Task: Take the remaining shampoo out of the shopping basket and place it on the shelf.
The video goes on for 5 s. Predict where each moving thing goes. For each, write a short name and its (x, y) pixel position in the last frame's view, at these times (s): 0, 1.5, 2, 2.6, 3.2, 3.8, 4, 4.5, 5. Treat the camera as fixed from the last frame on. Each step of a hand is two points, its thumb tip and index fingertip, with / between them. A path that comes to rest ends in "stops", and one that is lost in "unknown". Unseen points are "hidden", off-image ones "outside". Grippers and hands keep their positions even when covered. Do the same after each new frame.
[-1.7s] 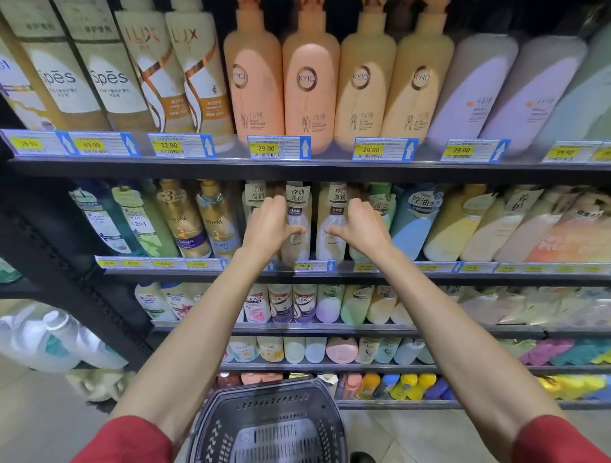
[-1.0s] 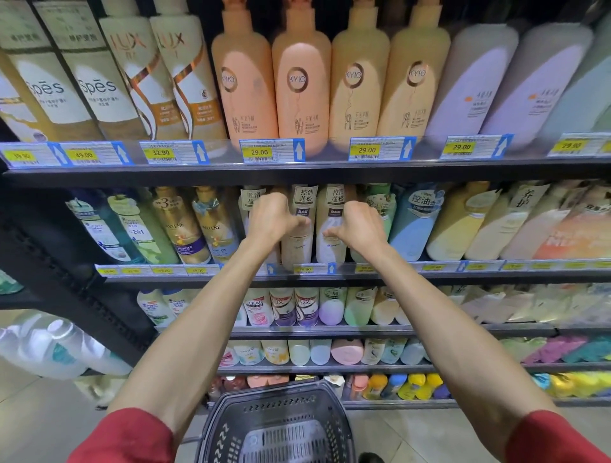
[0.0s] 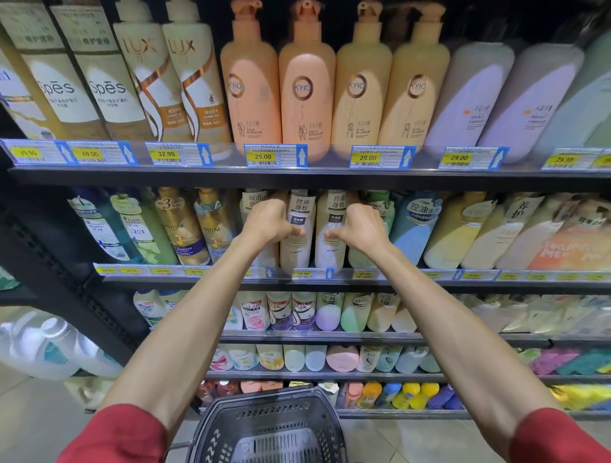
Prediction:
left hand: (306, 231)/(283, 221) (305, 228)/(279, 226) (304, 228)/(282, 227) (299, 235)/(287, 217) (248, 254)/(233, 234) (220, 252)/(194, 223) (223, 249)/(197, 224) (226, 251)/(200, 236) (227, 250)/(201, 238)
right hand: (324, 236)/(352, 231) (326, 236)/(351, 231) (326, 236)/(350, 232) (334, 224)/(351, 210) (303, 255)/(306, 235) (253, 248)/(278, 227) (252, 251)/(280, 234) (255, 255)/(284, 243) (254, 254)/(283, 241)

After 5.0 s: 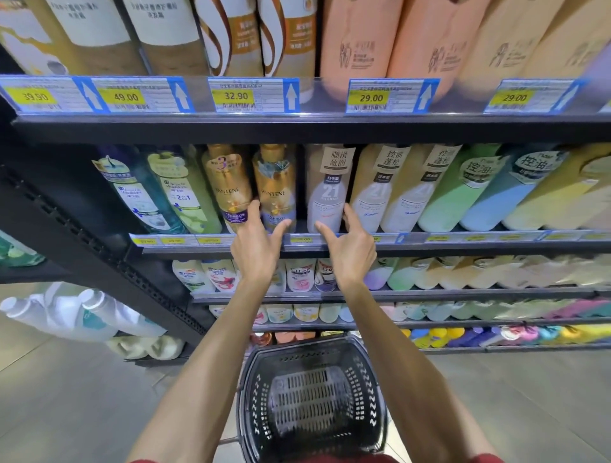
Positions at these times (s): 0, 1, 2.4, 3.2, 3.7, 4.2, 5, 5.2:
left hand: (285, 216)/(252, 202) (285, 215)/(252, 203) (277, 219)/(253, 202) (189, 218)/(163, 194) (201, 217)/(166, 199) (210, 216)/(171, 205) (210, 216)/(171, 208) (209, 215)/(170, 210)
right hand: (319, 220)/(349, 202) (314, 218)/(343, 203) (317, 220)/(346, 206) (230, 221)/(254, 194) (221, 206)/(248, 198) (223, 209)/(251, 205) (224, 209)/(259, 197) (223, 208)/(257, 198)

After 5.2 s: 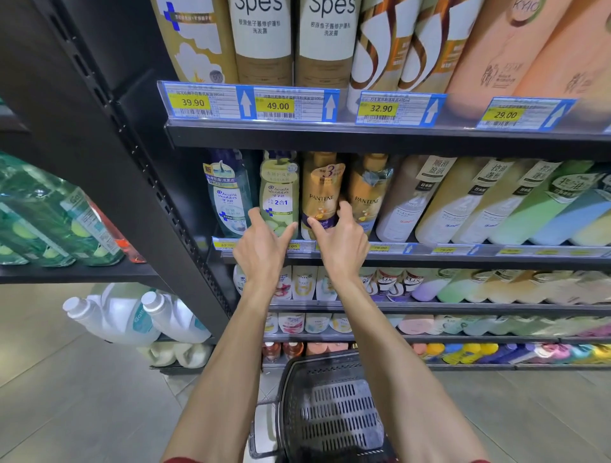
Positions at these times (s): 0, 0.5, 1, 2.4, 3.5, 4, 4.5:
left hand: (291, 222)/(253, 215) (292, 221)/(255, 219) (292, 222)/(256, 219) (250, 218)/(203, 187) (248, 221)/(209, 197) stops
right hand: (312, 215)/(342, 206) (311, 214)/(343, 206) (311, 213)/(344, 206) (272, 210)/(305, 185) (277, 221)/(304, 209) (276, 220)/(304, 208) (279, 223)/(302, 213)

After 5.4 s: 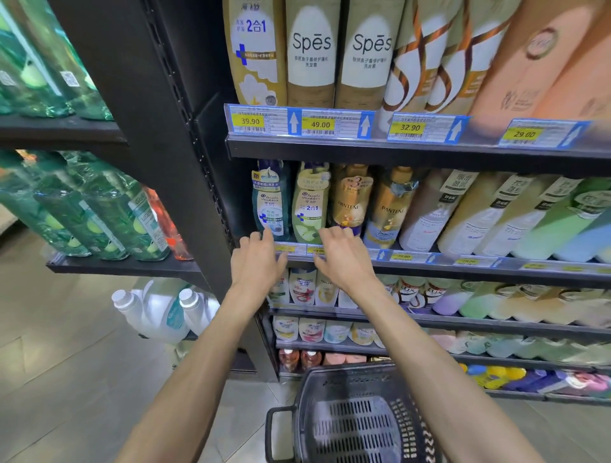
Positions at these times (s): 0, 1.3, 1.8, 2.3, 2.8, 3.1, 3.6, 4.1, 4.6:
yellow Head & Shoulders 2-in-1 bottle: (257, 50) (257, 50) (266, 41) (268, 48) (268, 47) (267, 44) (263, 39) (262, 35) (261, 32)
Spes pump bottle with white label: (311, 50) (311, 50) (311, 50) (314, 46) (313, 46) (311, 41) (307, 36) (304, 31) (300, 23)
left hand: (284, 252)/(266, 238) (255, 59)/(227, 7) (266, 47)/outside (275, 60)/outside (278, 73)/(236, 25) (274, 68)/(233, 21) (270, 64)/(231, 20) (271, 66)/(227, 16) (271, 65)/(228, 14)
right hand: (317, 253)/(324, 234) (342, 63)/(357, 22) outside (305, 24)/outside (296, 47)/outside (297, 47)/outside (300, 43)/outside (299, 43)/outside (304, 40)/outside

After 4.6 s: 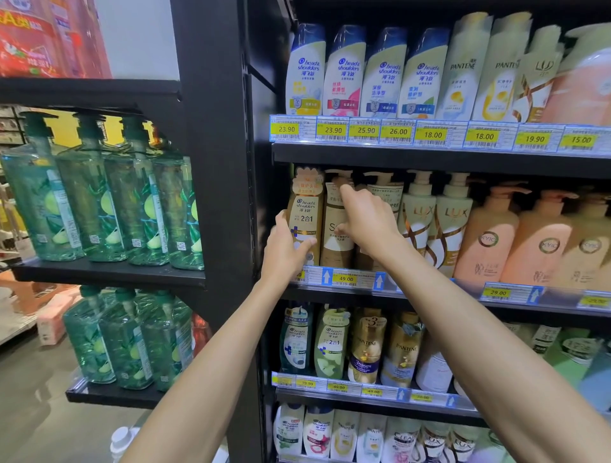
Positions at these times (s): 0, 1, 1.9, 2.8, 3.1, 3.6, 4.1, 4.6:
Spes pump bottle with white label: (337, 222) (361, 210) stops
left hand: (312, 238)/(286, 209) (331, 256)/(318, 225) (377, 245)/(377, 194) (377, 250)/(375, 201) (377, 249)/(372, 203) (378, 249)/(369, 206) (379, 247)/(371, 204) (393, 240)/(391, 198)
right hand: (337, 227)/(347, 204) (370, 251)/(367, 209) (420, 243)/(420, 197) (417, 246)/(421, 201) (418, 242)/(420, 200) (415, 241)/(420, 203) (416, 241)/(420, 206) (420, 241)/(423, 192)

